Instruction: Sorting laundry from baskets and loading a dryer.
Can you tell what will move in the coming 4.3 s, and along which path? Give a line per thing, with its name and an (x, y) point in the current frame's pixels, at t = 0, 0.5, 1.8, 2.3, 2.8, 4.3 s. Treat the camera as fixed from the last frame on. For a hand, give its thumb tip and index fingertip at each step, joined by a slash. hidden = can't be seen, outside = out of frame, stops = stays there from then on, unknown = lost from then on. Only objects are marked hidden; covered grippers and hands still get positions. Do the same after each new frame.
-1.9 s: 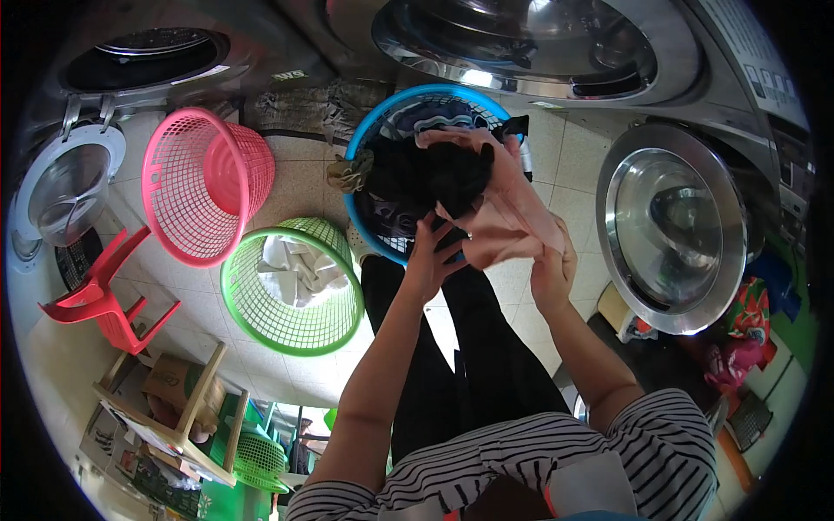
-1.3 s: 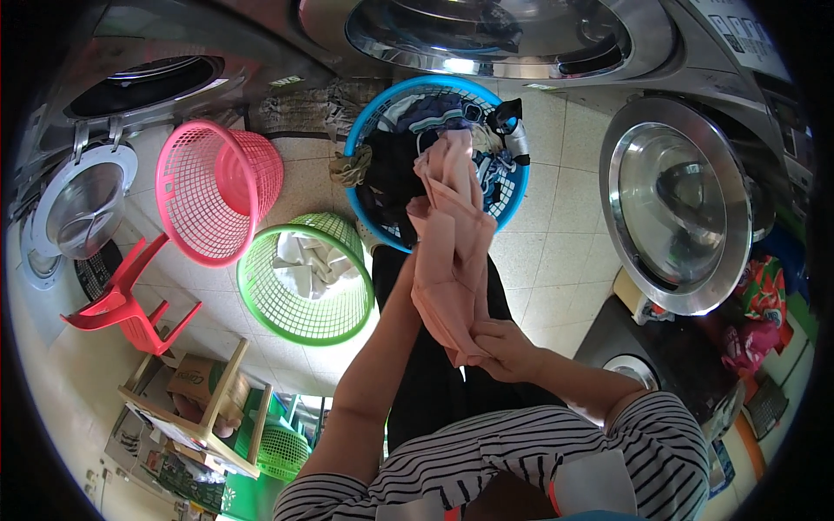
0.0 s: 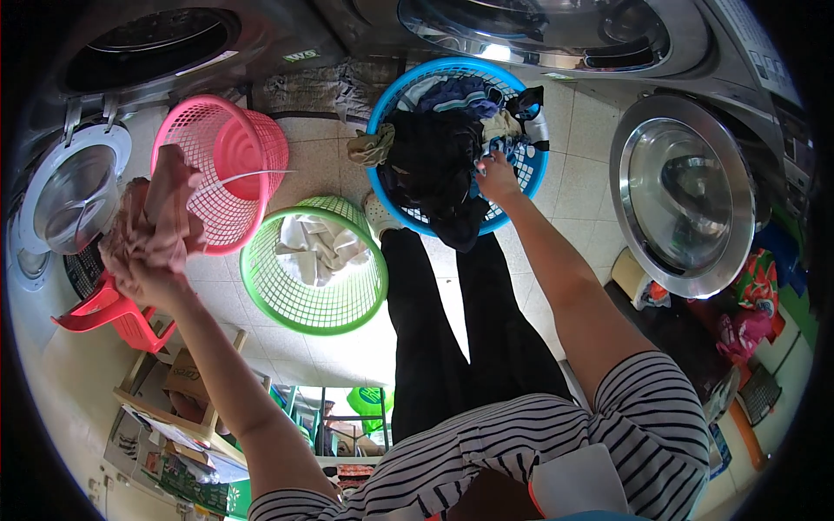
pink garment: (156, 221) (233, 163) stops
black garment: (427, 163) (424, 160) (480, 198) (500, 230) (548, 228) (522, 227)
left hand: (133, 251)/(113, 247) (400, 211)/(400, 210) (497, 259)/(497, 235) (587, 380)/(622, 305) (442, 283)/(434, 274) (412, 319)/(443, 304)
right hand: (480, 176)/(483, 161) (454, 196)/(458, 183) (635, 205)/(632, 198) (501, 249)/(502, 222) (528, 259)/(531, 230) (637, 266)/(609, 263)

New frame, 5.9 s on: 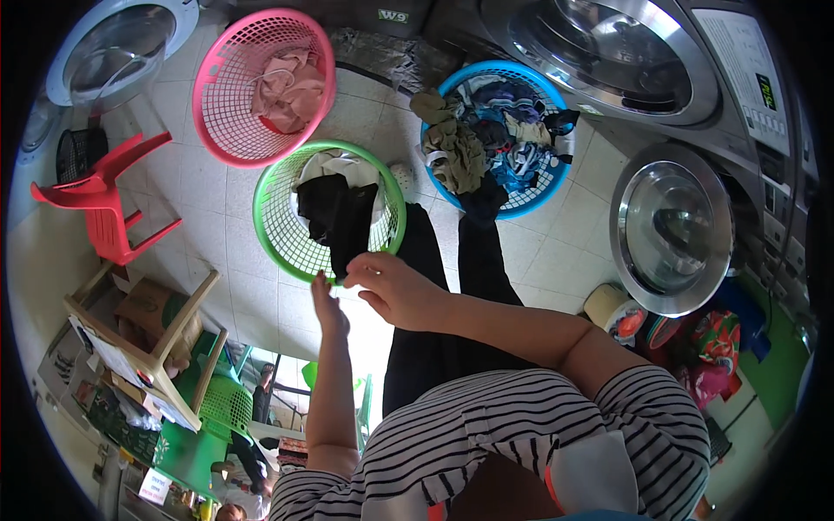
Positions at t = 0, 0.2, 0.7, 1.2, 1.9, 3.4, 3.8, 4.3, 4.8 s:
black garment: (339, 215) (335, 197) (335, 197) (335, 197) (335, 197) hidden hidden hidden hidden
bunch of dark patterned underwear: (498, 115) (498, 115) (498, 115) (515, 115) (522, 128) (363, 189) stops
cream cloth: (528, 132) (528, 132) (528, 132) (528, 132) (528, 132) (533, 118) (533, 130) (516, 150) (349, 203)
black and white sock: (562, 132) (562, 132) (562, 132) (562, 132) (562, 132) (562, 129) (560, 128) (495, 178) (352, 230)
blue and white jersey: (524, 164) (524, 164) (524, 164) (524, 164) (524, 164) (524, 164) (524, 164) (524, 164) (503, 120)
left hand: (317, 277)/(319, 269) (373, 265)/(373, 259) (438, 242)/(437, 240) (493, 168)/(494, 157) (485, 155)/(491, 158) (519, 155)/(521, 142) (512, 162)/(515, 158) (470, 197)/(467, 196) (356, 271)/(338, 260)
right hand: (370, 291)/(359, 283) (420, 240)/(417, 230) (505, 172)/(511, 153) (527, 156)/(530, 151) (534, 179)/(529, 169) (568, 159)/(571, 162) (564, 159)/(568, 161) (495, 221)/(494, 219) (516, 142)/(520, 139)

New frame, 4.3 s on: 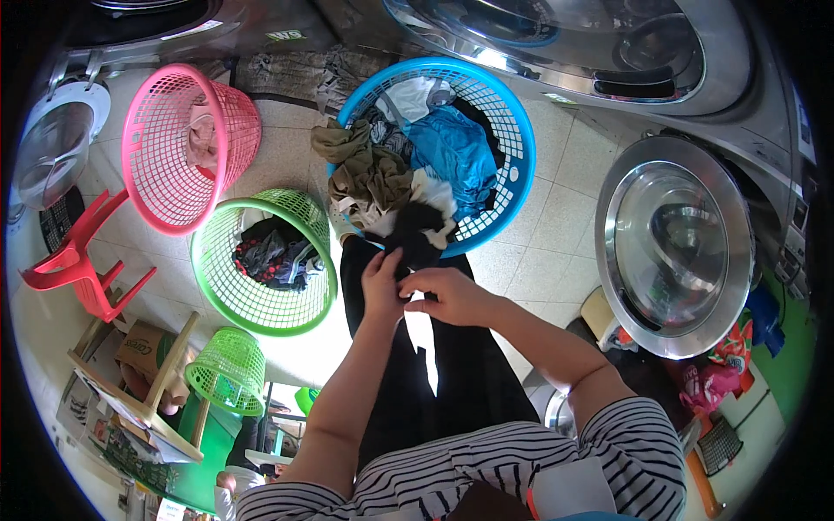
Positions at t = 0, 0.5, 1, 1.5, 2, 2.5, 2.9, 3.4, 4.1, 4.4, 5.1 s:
cream cloth: (431, 198) (247, 290) (237, 250) (237, 250) hidden hidden hidden hidden hidden hidden hidden
black and white sock: (414, 234) (273, 302) hidden hidden hidden hidden hidden hidden hidden hidden hidden
blue and white jersey: (443, 137) (447, 136) (385, 213) (330, 331) (231, 270) (264, 245) (264, 245) (264, 245) (264, 245) (264, 245) hidden
olive brown garment: (365, 173) (365, 173) (365, 173) (372, 166) (389, 180) (327, 309) (260, 266) stops
gray denim shorts: (387, 133) (387, 133) (387, 133) (387, 133) (387, 133) (387, 133) (391, 152) (372, 205) (323, 326) (285, 355) (280, 250)
gray underwear: hidden hidden hidden hidden hidden (321, 178) (321, 178) (321, 178) (414, 182) (364, 226) (290, 261)
left hand: (393, 254)/(395, 249) (283, 344)/(267, 332) (399, 238)/(435, 242) (267, 430)/(272, 391) (305, 305)/(298, 285) (279, 359)/(289, 340) (317, 304)/(307, 286) (383, 214)/(399, 214) (278, 450)/(284, 425) (258, 447)/(264, 434) (371, 312)/(372, 298)
right hand: (418, 290)/(418, 286) (469, 159)/(476, 154) (419, 398)/(425, 391) (404, 210)/(404, 171) (456, 215)/(451, 207) (409, 243)/(407, 230) (436, 156)/(440, 146) (427, 353)/(428, 347) (430, 194)/(435, 182) (372, 281)/(377, 266) (427, 233)/(436, 228)

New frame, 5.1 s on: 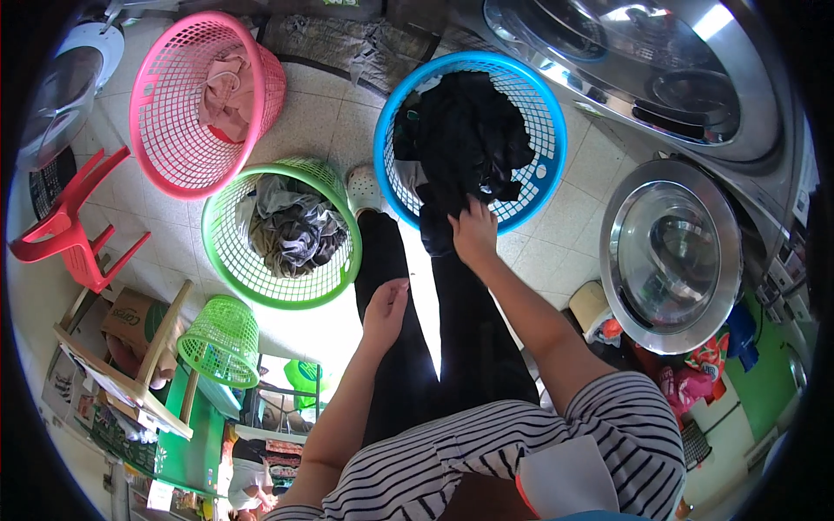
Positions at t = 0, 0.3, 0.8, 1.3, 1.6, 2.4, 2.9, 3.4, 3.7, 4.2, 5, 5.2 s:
large black garment: (463, 128) (463, 128) (476, 121) (527, 202) (525, 287) (292, 333) (300, 210) stops
small black garment: hidden hidden hidden hidden hidden (481, 180) (444, 265) (348, 272) (313, 267) (322, 255) (282, 251) (270, 267)
left hand: (405, 292)/(404, 278) (428, 206)/(426, 207) (454, 139)/(446, 129) (440, 251)/(435, 235) (437, 330)/(434, 294) (217, 395)/(194, 376) (402, 224)/(436, 217) (326, 254)/(334, 247) (273, 267)/(299, 236) (277, 264)/(301, 219) (224, 282)/(225, 267) (219, 297)/(218, 290)
right hand: (457, 218)/(464, 214) (456, 342)/(458, 342) (501, 135)/(506, 127) (632, 232)/(628, 235) (592, 407)/(595, 388) (482, 163)/(493, 153) (453, 348)/(448, 344) (455, 304)/(450, 295) (446, 235)/(462, 214) (375, 271)/(367, 247) (406, 248)/(408, 233) (449, 232)/(468, 217)

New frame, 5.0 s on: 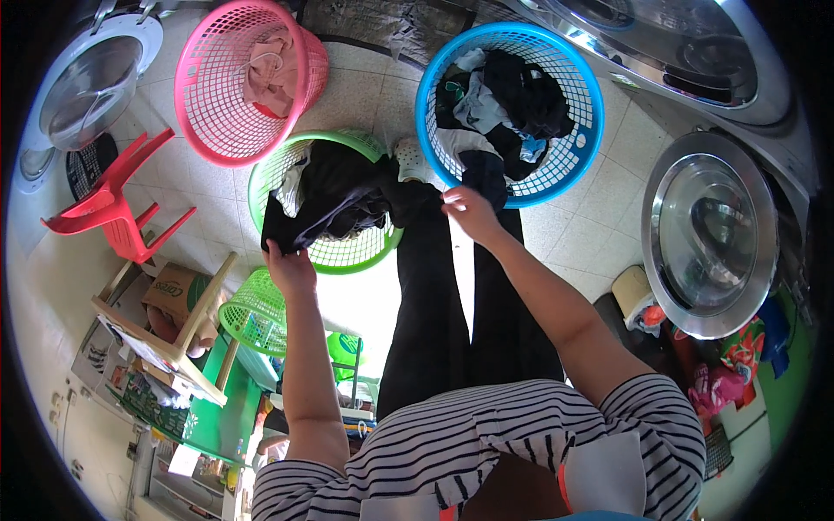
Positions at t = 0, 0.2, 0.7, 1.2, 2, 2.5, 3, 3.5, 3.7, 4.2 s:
small black garment: (326, 211) (313, 228) (334, 208) hidden hidden hidden hidden hidden hidden hidden
navy underwear: (483, 178) (482, 184) (462, 187) (356, 212) (398, 186) (398, 186) (398, 186) hidden hidden hidden
beige garment: (463, 142) (463, 142) (463, 142) (472, 153) (485, 178) (482, 224) (349, 267) (358, 165) stops
black shorts: (528, 94) (528, 94) (528, 94) (528, 94) (528, 94) (528, 94) (517, 100) (485, 206) (503, 187) (515, 160)
left hand: (267, 238)/(269, 226) (261, 255)/(261, 250) (356, 232)/(351, 225) (343, 240)/(323, 242) (419, 191)/(446, 195) (453, 240)/(465, 222) (310, 333)/(319, 318) (453, 184)/(463, 190) (446, 209)/(456, 206) (460, 210)/(442, 207)
right hand: (447, 210)/(449, 196) (491, 200)/(510, 186) (465, 219)/(475, 216) (478, 181)/(481, 174) (469, 234)/(474, 233) (491, 270)/(490, 274) (499, 122)/(501, 117) (448, 319)/(441, 318) (485, 260)/(488, 249) (564, 160)/(563, 152)

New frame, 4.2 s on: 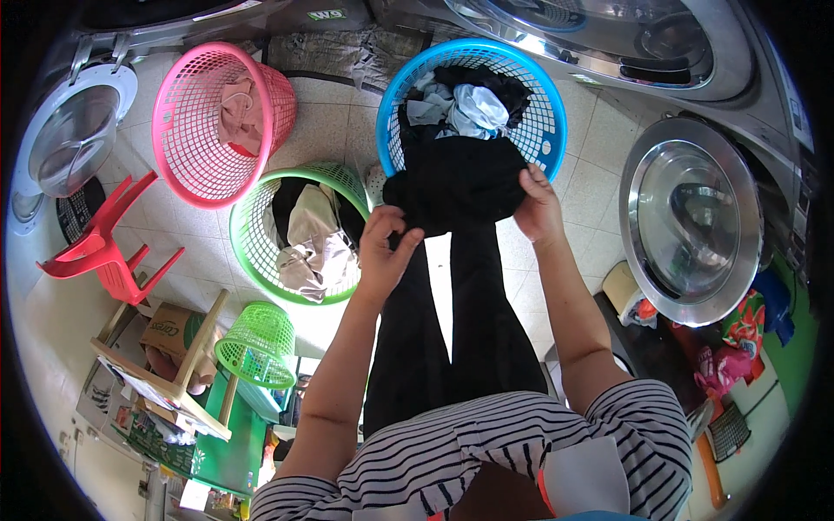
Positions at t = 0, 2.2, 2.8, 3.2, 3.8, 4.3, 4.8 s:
black shorts: (456, 184) (300, 243) stops
light blue garment with blue trim: (476, 111) (486, 174) (449, 239) (372, 298) (314, 249) stops
dark green and black garment: hidden (442, 139) (442, 139) (442, 139) (442, 161) (297, 200) (260, 87)
light gray cloth: (429, 106) (429, 106) (429, 106) (429, 106) (429, 106) (429, 106) (447, 82)
left hand: (423, 235)/(406, 233) (426, 203)/(444, 207) (420, 285)/(399, 264) (331, 361)/(317, 343) (371, 231)/(397, 226) (197, 268)/(208, 238) (370, 208)/(368, 198)
right hand: (524, 171)/(523, 163) (513, 228)/(510, 226) (497, 302)/(497, 295) (431, 207)/(429, 192) (418, 285)/(419, 291) (472, 190)/(473, 188) (445, 85)/(448, 81)

